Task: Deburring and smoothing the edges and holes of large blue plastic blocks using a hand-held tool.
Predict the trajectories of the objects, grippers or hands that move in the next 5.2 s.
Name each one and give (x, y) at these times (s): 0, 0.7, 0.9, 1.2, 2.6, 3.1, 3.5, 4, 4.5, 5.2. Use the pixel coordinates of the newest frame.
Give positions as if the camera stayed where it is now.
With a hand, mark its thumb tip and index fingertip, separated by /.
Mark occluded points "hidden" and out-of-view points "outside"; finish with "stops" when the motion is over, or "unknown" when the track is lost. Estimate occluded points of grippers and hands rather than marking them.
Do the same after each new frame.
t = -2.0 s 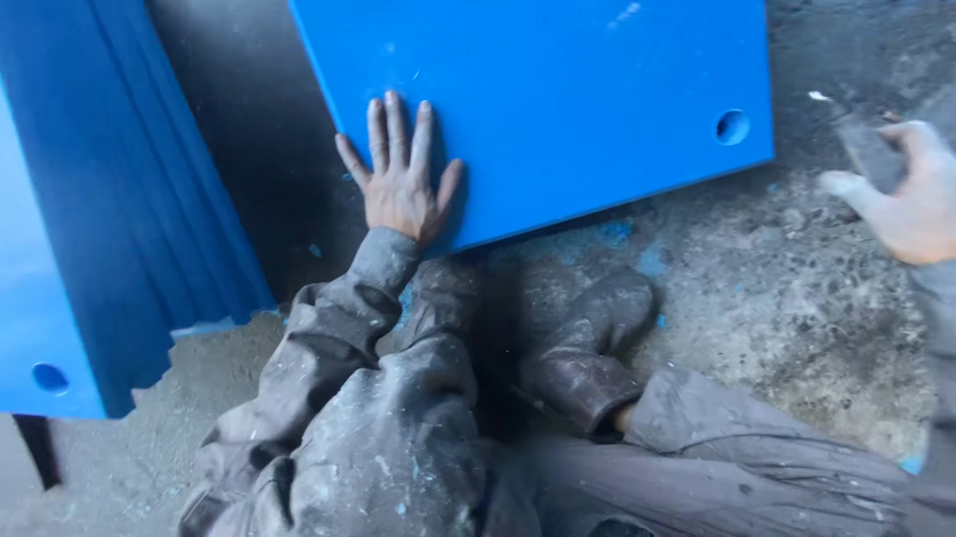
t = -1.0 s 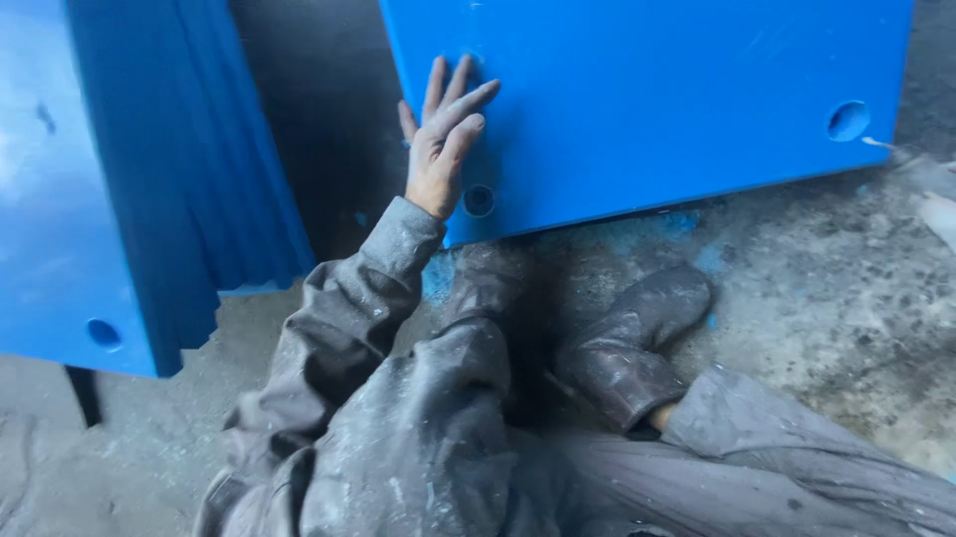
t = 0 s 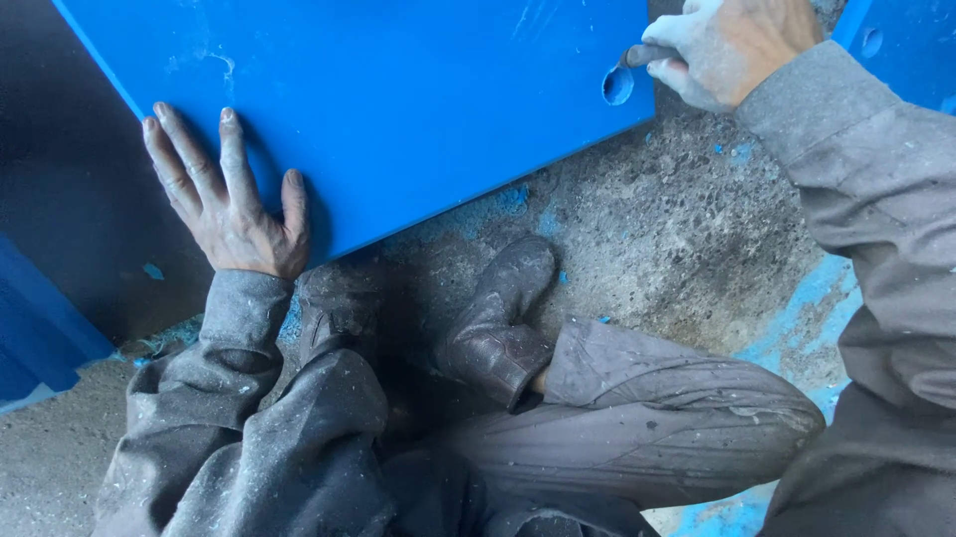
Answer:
hand-held deburring tool: (648, 55) (649, 104) (621, 100) (621, 70) (288, 253) (231, 237) (245, 219) (277, 272) (176, 258) (245, 271)
left hand: (292, 180)/(224, 120) (258, 186)/(149, 149) (266, 184)/(161, 143) (269, 187)/(170, 144) (209, 239)/(205, 200) (245, 271)/(197, 224) (244, 274)/(197, 226) (245, 276)/(188, 230) (238, 278)/(178, 235) (230, 281)/(179, 236)
right hand: (645, 70)/(660, 40) (660, 127)/(658, 105) (627, 115)/(628, 99) (615, 81)/(620, 56) (304, 273)/(282, 238) (252, 247)/(232, 221) (255, 235)/(257, 211) (306, 286)/(273, 264) (187, 269)/(164, 247) (265, 280)/(222, 256)

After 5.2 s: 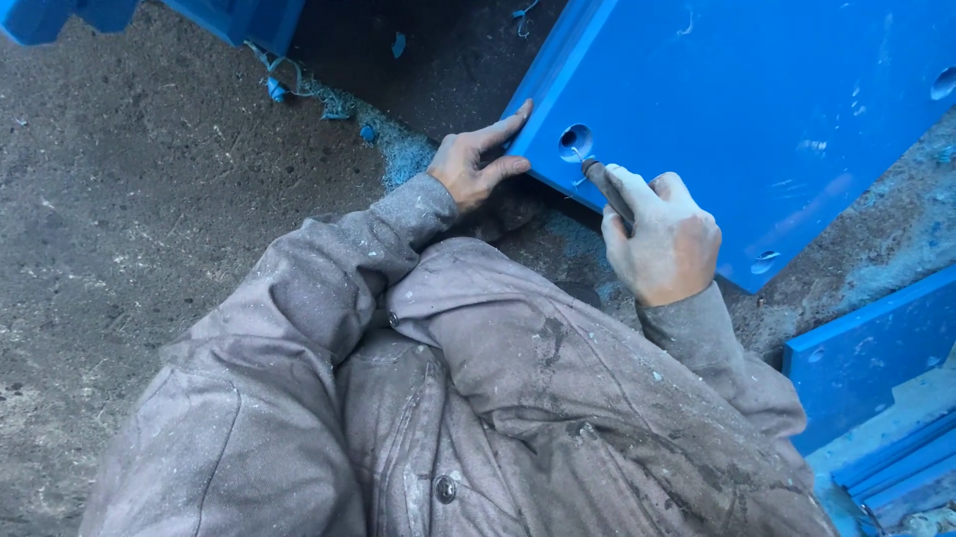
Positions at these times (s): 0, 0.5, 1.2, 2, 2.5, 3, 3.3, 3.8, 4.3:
hand-held deburring tool: (606, 189) (578, 157) (568, 159) (585, 163) (559, 127) (635, 139) (705, 181) (741, 235) outside
left hand: (527, 165)/(527, 99) (526, 165)/(527, 106) (530, 166)/(530, 109) (520, 165)/(516, 109) (528, 165)/(526, 111) (538, 169)/(536, 116) (562, 176)/(575, 131) (609, 150)/(597, 125) (708, 58)/(649, 46)
right hand: (607, 207)/(612, 167) (570, 174)/(575, 144) (569, 179)/(560, 155) (591, 181)/(578, 155) (553, 137)/(560, 126) (617, 136)/(657, 115) (707, 201)/(701, 194) (757, 248)/(752, 228) outside

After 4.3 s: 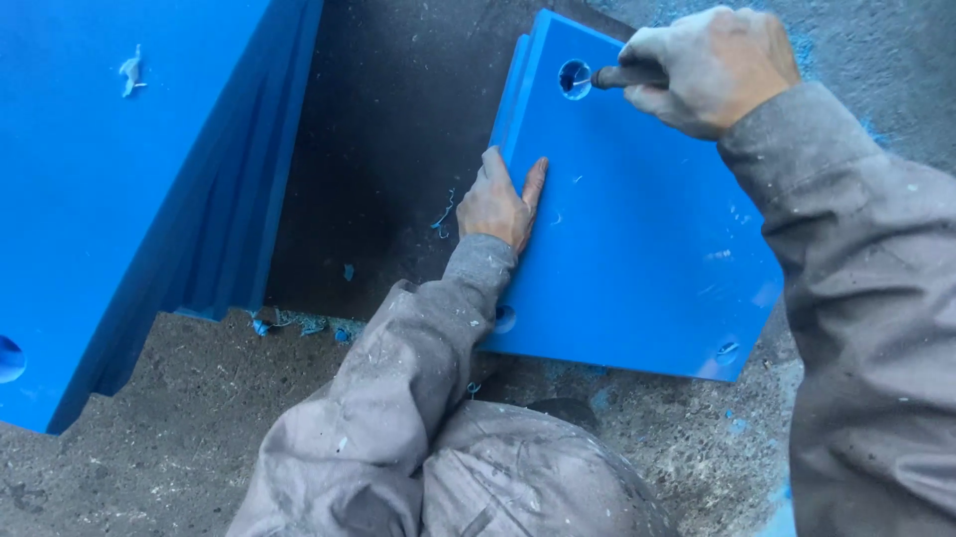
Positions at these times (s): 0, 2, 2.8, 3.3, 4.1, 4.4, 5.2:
hand-held deburring tool: (624, 76) hidden hidden hidden (640, 38) (738, 132) (820, 217)
left hand: (540, 162)/(495, 157) (531, 167)/(499, 158) (527, 160)/(497, 155) (520, 162)/(490, 157) (517, 166)/(496, 167) (496, 171)/(480, 172) (493, 163)/(470, 172)

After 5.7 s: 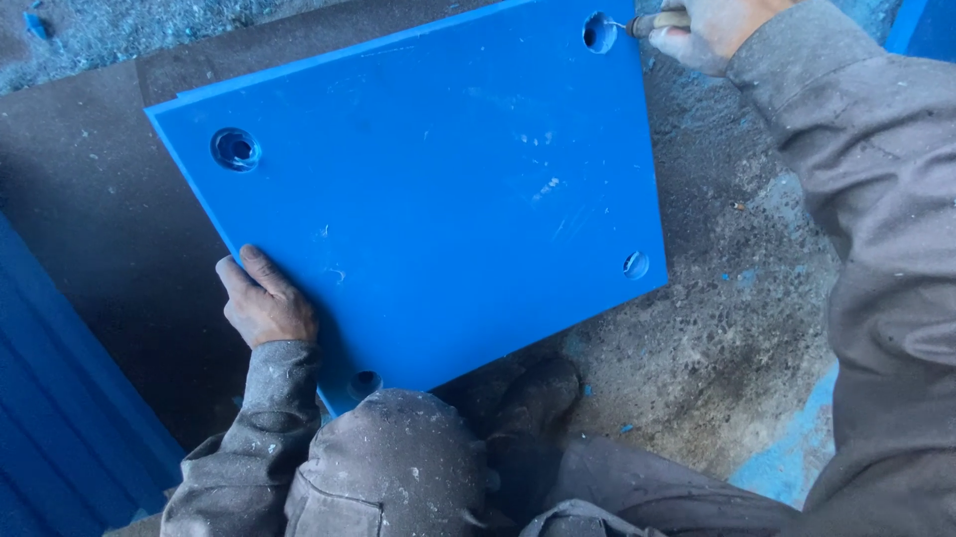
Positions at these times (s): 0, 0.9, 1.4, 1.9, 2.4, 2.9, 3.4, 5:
hand-held deburring tool: (657, 22) (595, 43) (616, 24) (636, 6) (632, 54) (602, 14) (741, 123) (595, 253)
left hand: (251, 249)/(257, 262) (256, 251)/(251, 262) (255, 254)/(251, 267) (242, 251)/(242, 261) (248, 246)/(245, 257) (243, 242)/(248, 256) (267, 221)/(208, 190) outside
right hand: (653, 39)/(670, 25) (609, 48)/(606, 39) unknown

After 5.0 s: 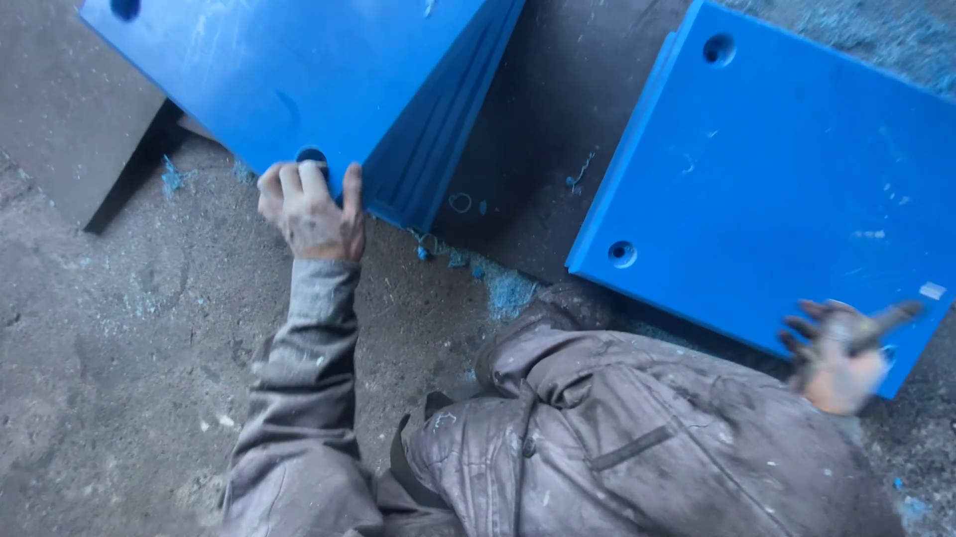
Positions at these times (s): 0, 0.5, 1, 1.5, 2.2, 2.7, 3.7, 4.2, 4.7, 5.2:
hand-held deburring tool: (874, 328) (646, 46) (674, 193) (783, 375) (952, 402) (955, 387) outside outside outside outside
blue plastic block with four corner holes: (306, 45) (368, 68) (484, 157) (626, 213) (635, 202) (806, 209) (817, 205) (800, 224) stops
left hand: (357, 171)/(321, 181) (319, 282)/(314, 283) unknown
right hand: (838, 318)/(831, 312) (615, 62)/(609, 72) (639, 192)/(635, 213) (766, 361)/(758, 371) (933, 384)/(933, 397) (931, 371)/(921, 365) outside outside outside outside

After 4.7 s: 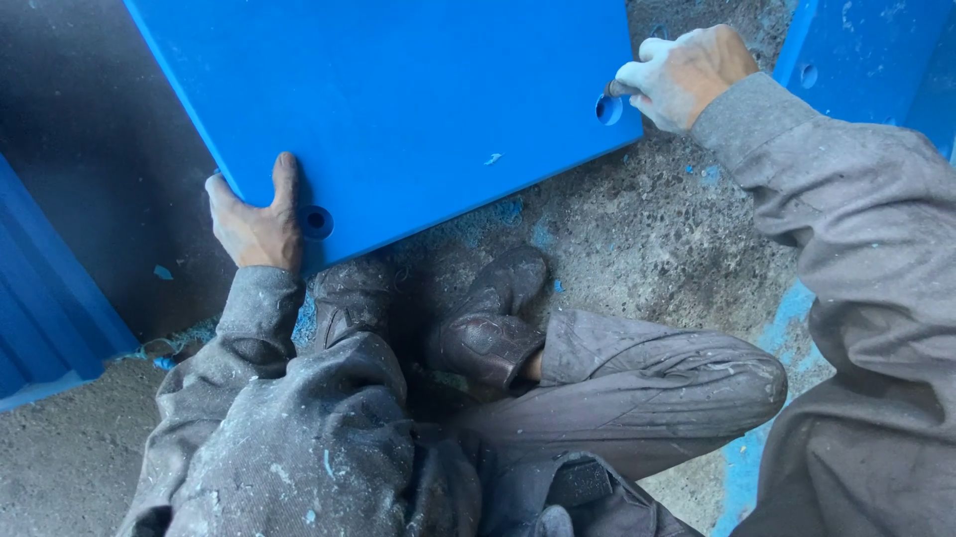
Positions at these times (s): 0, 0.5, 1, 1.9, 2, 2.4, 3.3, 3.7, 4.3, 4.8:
hand-held deburring tool: (621, 88) (654, 100) (608, 74) (448, 209) (400, 204) (318, 198) (350, 226) (284, 242) (357, 193) outside
left hand: (286, 159)/(242, 175) (274, 172)/(225, 191) (289, 181)/(233, 189) (248, 196)/(244, 189) (267, 220)/(241, 185) (291, 238)/(261, 202) (286, 242)/(259, 202) (288, 237)/(256, 197) (278, 240)/(237, 201) (243, 98)/(185, 113)
right hand: (633, 99)/(627, 81) (653, 115)/(662, 100) (605, 88)/(604, 67) (446, 224)/(428, 184) (403, 223)/(378, 188) (325, 217)/(314, 189) (372, 242)/(359, 220) (292, 252)/(280, 244) (361, 214)/(359, 189) outside

